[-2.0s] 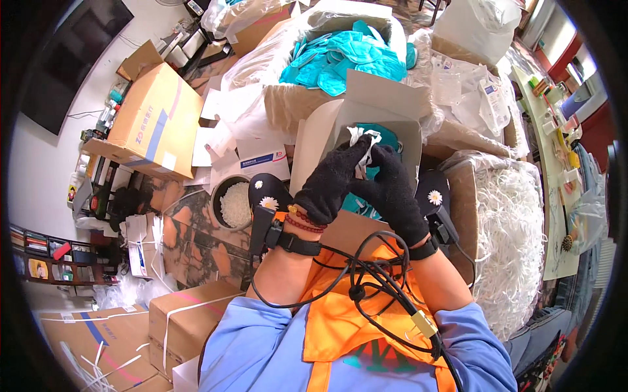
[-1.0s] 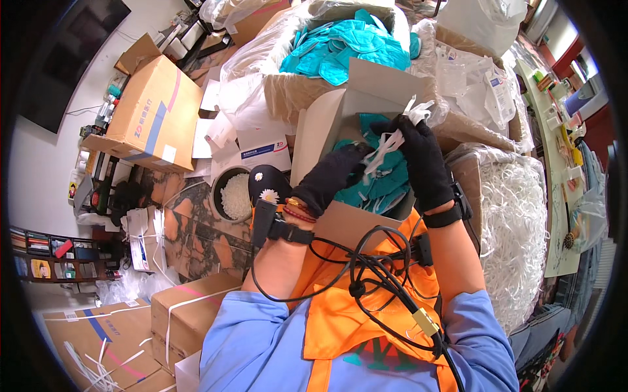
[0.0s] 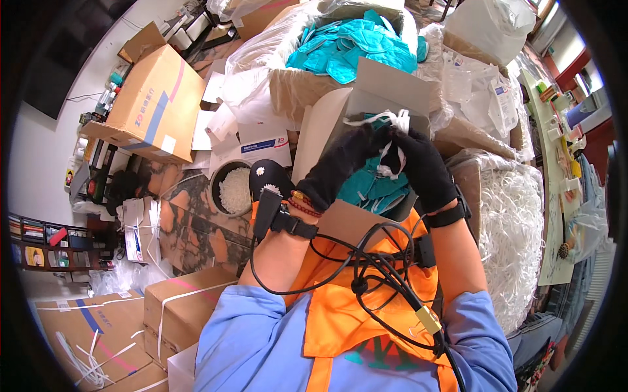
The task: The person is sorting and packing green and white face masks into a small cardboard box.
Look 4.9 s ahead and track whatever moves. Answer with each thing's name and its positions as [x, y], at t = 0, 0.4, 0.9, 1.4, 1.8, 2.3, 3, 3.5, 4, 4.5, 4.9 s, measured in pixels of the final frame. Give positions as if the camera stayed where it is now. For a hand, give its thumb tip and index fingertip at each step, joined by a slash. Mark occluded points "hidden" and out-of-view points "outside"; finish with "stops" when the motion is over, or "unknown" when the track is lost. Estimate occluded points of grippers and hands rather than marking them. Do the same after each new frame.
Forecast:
bunch of white elastic straps: [396, 132] [404, 135] [400, 135] [405, 143] [407, 142] [378, 153] [456, 205] [466, 188] [432, 178] [427, 175] [436, 182]
left hand: [374, 140]/[386, 128] [387, 172]/[394, 163] [399, 172]/[395, 131] [399, 165]/[401, 169] [400, 175]/[402, 168] [389, 184]/[388, 181] [417, 209]/[431, 193] [432, 199]/[431, 167] [414, 175]/[414, 187] [405, 188]/[411, 174] [416, 204]/[426, 172]
right hand: [395, 132]/[382, 135] [401, 125]/[388, 126] [397, 125]/[384, 129] [416, 114]/[401, 118] [426, 112]/[410, 116] [386, 173]/[392, 170] [445, 213]/[444, 199] [481, 192]/[473, 175] [429, 182]/[422, 179] [407, 187]/[408, 180] [426, 198]/[427, 187]

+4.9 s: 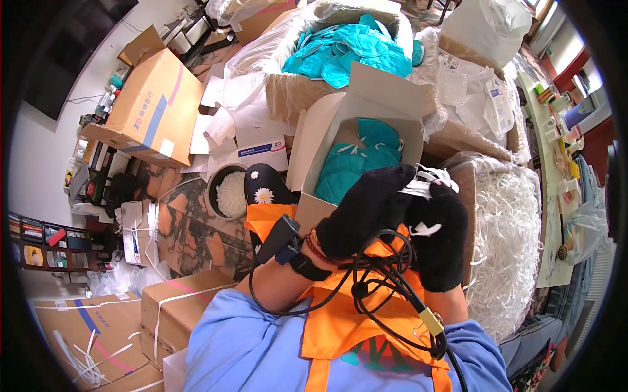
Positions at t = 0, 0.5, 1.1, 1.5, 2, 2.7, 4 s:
bunch of white elastic straps: [427, 184] [447, 180] [466, 170] [431, 164] [403, 160] [408, 153] [372, 155]
left hand: [406, 206]/[415, 174] [413, 179]/[418, 180] [377, 153]/[365, 152] [365, 160]/[357, 151] [382, 155]/[399, 150] [353, 151]/[360, 143] [313, 115]/[325, 120]
right hand: [417, 201]/[418, 190] [458, 195]/[461, 170] [487, 163]/[477, 165] [435, 155]/[430, 149] [407, 169]/[401, 149] [427, 144]/[410, 126] [402, 165]/[390, 156]

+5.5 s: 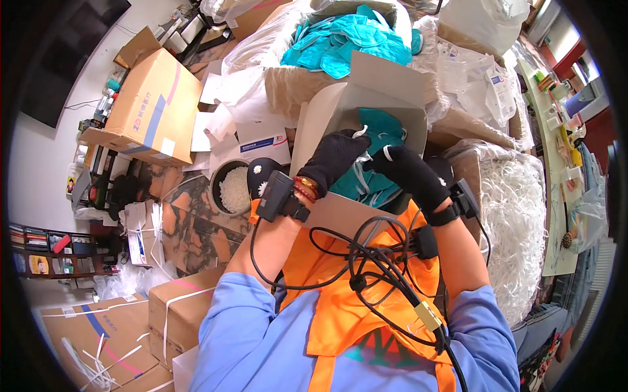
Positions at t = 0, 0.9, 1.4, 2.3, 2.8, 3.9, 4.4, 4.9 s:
bunch of white elastic straps: [367, 157] [377, 183] [390, 197] [396, 156] [412, 157] hidden hidden hidden
left hand: [362, 148]/[366, 143] [368, 157]/[363, 151] [353, 151]/[351, 151] [397, 170]/[409, 145] [402, 150]/[402, 143] [324, 276]/[367, 290] [343, 245]/[378, 262] [352, 162]/[354, 157]
right hand: [373, 167]/[373, 162] [359, 194]/[357, 186] [367, 204]/[367, 201] [380, 183]/[373, 175] [419, 178]/[417, 167] [550, 223]/[555, 220] [430, 186]/[434, 163] [370, 241]/[365, 227]

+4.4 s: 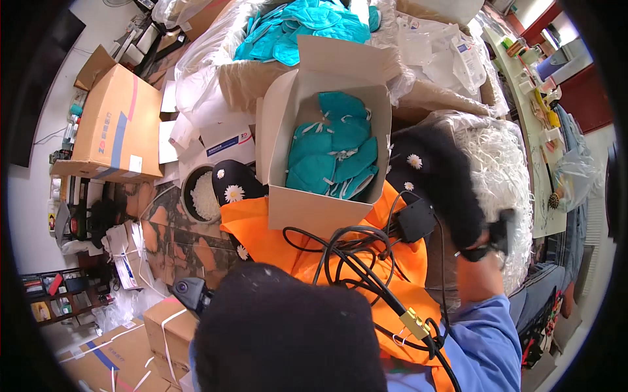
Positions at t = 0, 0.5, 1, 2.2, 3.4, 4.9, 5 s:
teal face masks with white straps: hidden hidden [316, 182] [340, 157] [339, 133] [316, 118] [374, 151]
left hand: [290, 277]/[339, 289] [316, 150]/[318, 145] [322, 161]/[319, 156] [339, 139]/[336, 129] [316, 130]/[316, 116] [345, 153]/[344, 141] [379, 167]/[375, 160]
right hand: [402, 166]/[404, 142] [347, 231]/[340, 218] [352, 235]/[347, 225] [355, 138]/[348, 123] [371, 119]/[377, 113] [355, 129]/[355, 110] [422, 99]/[419, 91]

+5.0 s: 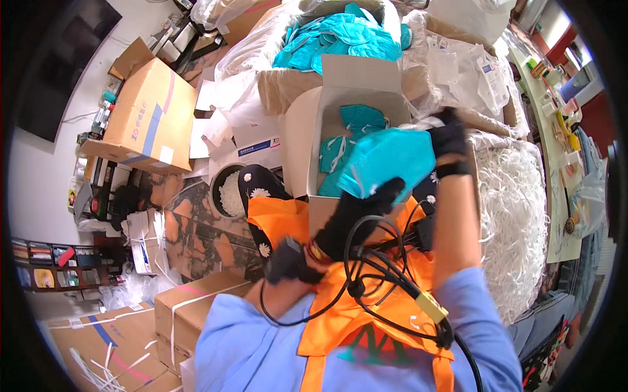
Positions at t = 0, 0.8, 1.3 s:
teal face masks with white straps: [389, 163] [366, 127] [341, 113]
left hand: [391, 176]/[388, 170] [365, 149]/[349, 124] [340, 117]/[340, 128]
right hand: [434, 113]/[431, 106] [369, 130]/[368, 123] [344, 154]/[338, 150]

